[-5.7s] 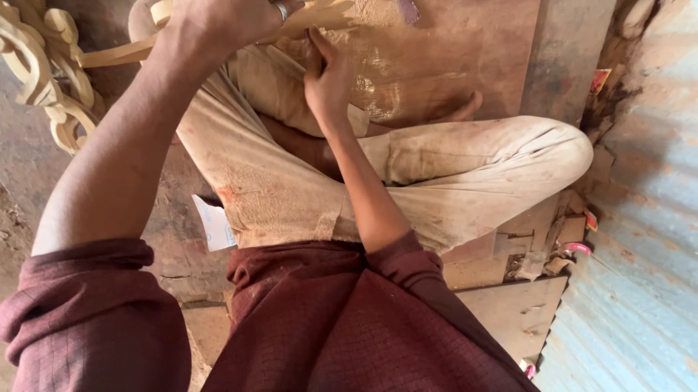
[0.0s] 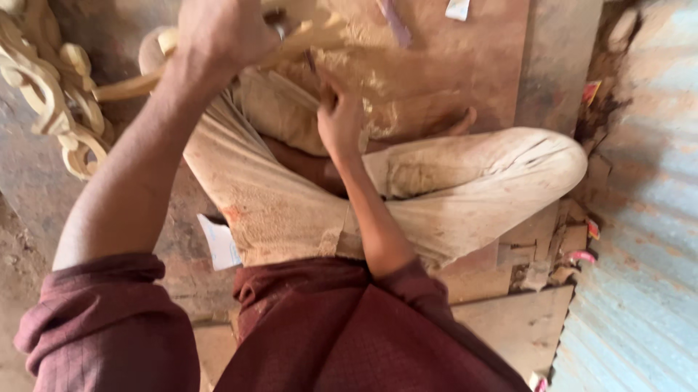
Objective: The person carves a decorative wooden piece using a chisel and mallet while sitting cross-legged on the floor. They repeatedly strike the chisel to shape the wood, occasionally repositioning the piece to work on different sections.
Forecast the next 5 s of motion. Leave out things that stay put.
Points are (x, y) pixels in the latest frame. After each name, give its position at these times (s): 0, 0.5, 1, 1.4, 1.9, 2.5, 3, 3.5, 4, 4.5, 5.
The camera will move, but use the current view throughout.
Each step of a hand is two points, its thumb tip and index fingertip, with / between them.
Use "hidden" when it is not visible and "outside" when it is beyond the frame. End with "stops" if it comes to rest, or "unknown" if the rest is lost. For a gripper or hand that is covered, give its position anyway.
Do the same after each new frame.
left hand: (276, 21)/(266, 12) (280, 20)/(270, 4) (282, 24)/(273, 9) (289, 24)/outside (287, 25)/outside (282, 21)/outside (279, 21)/outside (276, 22)/outside (279, 23)/(269, 2) (288, 27)/(277, 7) (293, 34)/(282, 10)
right hand: (324, 75)/(319, 57) (323, 78)/(320, 58) (322, 77)/(319, 61) (334, 84)/(333, 77) (317, 69)/(315, 50) (314, 77)/(312, 56) (309, 72)/(306, 58) (337, 81)/(327, 76) (336, 80)/(327, 71) (319, 63)/(309, 50) (323, 73)/(316, 70)

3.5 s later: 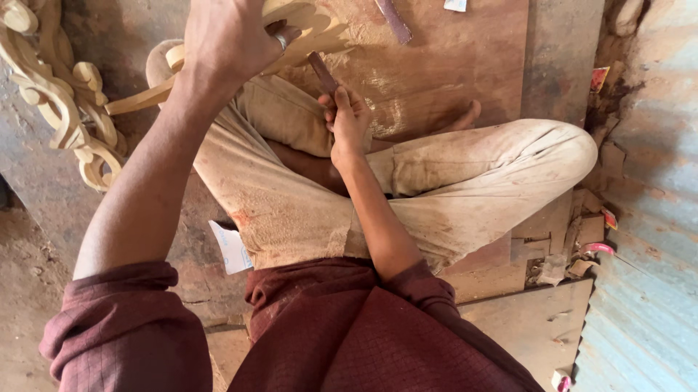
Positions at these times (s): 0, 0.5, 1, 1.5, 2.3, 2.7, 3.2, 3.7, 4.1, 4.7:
carved pale wooden piece: (249, 48) (245, 49) (247, 53) (251, 56) (252, 63) stops
left hand: (277, 30)/(270, 2) (280, 31)/(269, 11) (289, 34)/(277, 16) (294, 41)/(282, 18) (283, 39)/(281, 19) (295, 46)/(281, 23) (297, 46)/(282, 22) (296, 44)/(285, 21) (298, 43)/(287, 17) (301, 50)/(290, 25)
right hand: (340, 84)/(330, 80) (338, 83)/(329, 75) (321, 67)/(311, 55) (326, 77)/(319, 74) (320, 83)/(314, 78) (321, 80)/(317, 77) (319, 84)/(318, 83) (324, 78)/(321, 76) (335, 79)/(330, 71) (333, 82)/(331, 80)

